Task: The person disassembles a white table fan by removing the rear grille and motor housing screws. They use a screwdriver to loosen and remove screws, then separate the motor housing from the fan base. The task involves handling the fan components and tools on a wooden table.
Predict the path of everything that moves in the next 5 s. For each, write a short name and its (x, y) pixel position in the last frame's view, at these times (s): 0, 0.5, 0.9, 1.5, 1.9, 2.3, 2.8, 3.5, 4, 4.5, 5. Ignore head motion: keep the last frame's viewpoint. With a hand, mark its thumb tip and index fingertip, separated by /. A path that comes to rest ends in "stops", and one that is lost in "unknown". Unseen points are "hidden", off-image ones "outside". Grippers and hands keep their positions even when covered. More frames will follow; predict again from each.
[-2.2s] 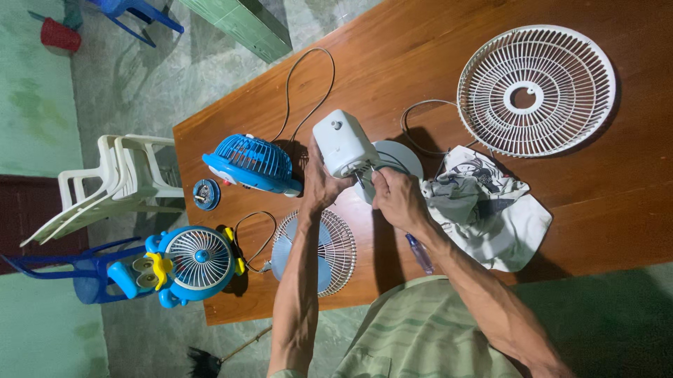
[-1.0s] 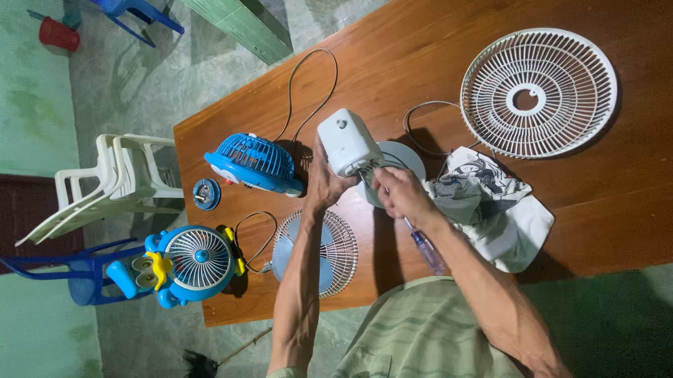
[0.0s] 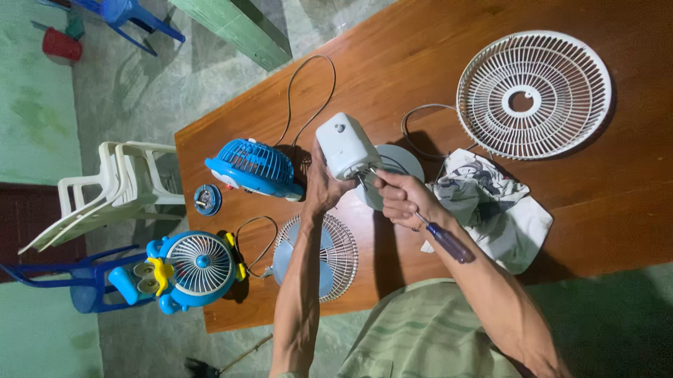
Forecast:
long screwdriver with purple handle: (421, 217) (417, 232) (422, 215) (411, 230) (416, 223) (400, 237) (401, 236) (392, 241) (405, 251) stops
left hand: (357, 181)/(326, 131) (358, 180)/(324, 130) (359, 180)/(325, 129) (360, 180)/(327, 129) (359, 179)/(326, 128) (362, 184)/(327, 129) (361, 182)/(326, 131) (368, 180)/(331, 129) (365, 184)/(333, 133) stops
right hand: (384, 172)/(379, 191) (375, 174)/(382, 185) (380, 171)/(378, 187) (374, 171)/(381, 181) (376, 176)/(376, 195) (363, 194)/(368, 199) (363, 190)/(367, 188) (371, 188)/(369, 202) (381, 196)/(384, 197) (370, 194)/(375, 194) (378, 192)/(369, 204)

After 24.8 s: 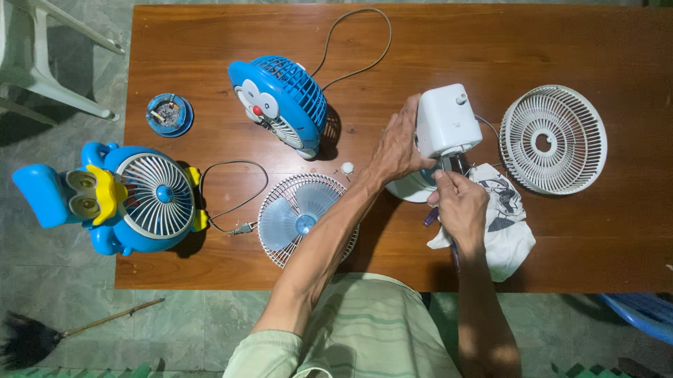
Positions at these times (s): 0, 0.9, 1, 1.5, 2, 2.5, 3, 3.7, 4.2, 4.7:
white table fan body (motor housing and base): (442, 140) (440, 140) (442, 139) (441, 139) (441, 139) (441, 138) (440, 139) (438, 148) (438, 180) (414, 225)
long screwdriver with purple handle: (451, 225) (449, 223) (453, 223) (448, 224) (446, 223) (443, 221) (442, 222) (446, 265) (508, 270) (510, 257)
left hand: (433, 162)/(421, 95) (432, 162)/(418, 92) (432, 163)/(420, 94) (433, 163)/(420, 92) (433, 162)/(419, 94) (432, 163)/(420, 94) (432, 162)/(419, 94) (438, 162)/(424, 92) (438, 165)/(420, 112) (405, 190)/(396, 163)
right hand: (437, 176)/(435, 176) (443, 175)/(428, 183) (441, 176)/(429, 181) (439, 171)/(437, 174) (438, 175)/(430, 176) (439, 175)/(428, 177) (438, 170)/(426, 176) (450, 232)/(434, 224) (513, 248)/(504, 221) (522, 237)/(509, 204)

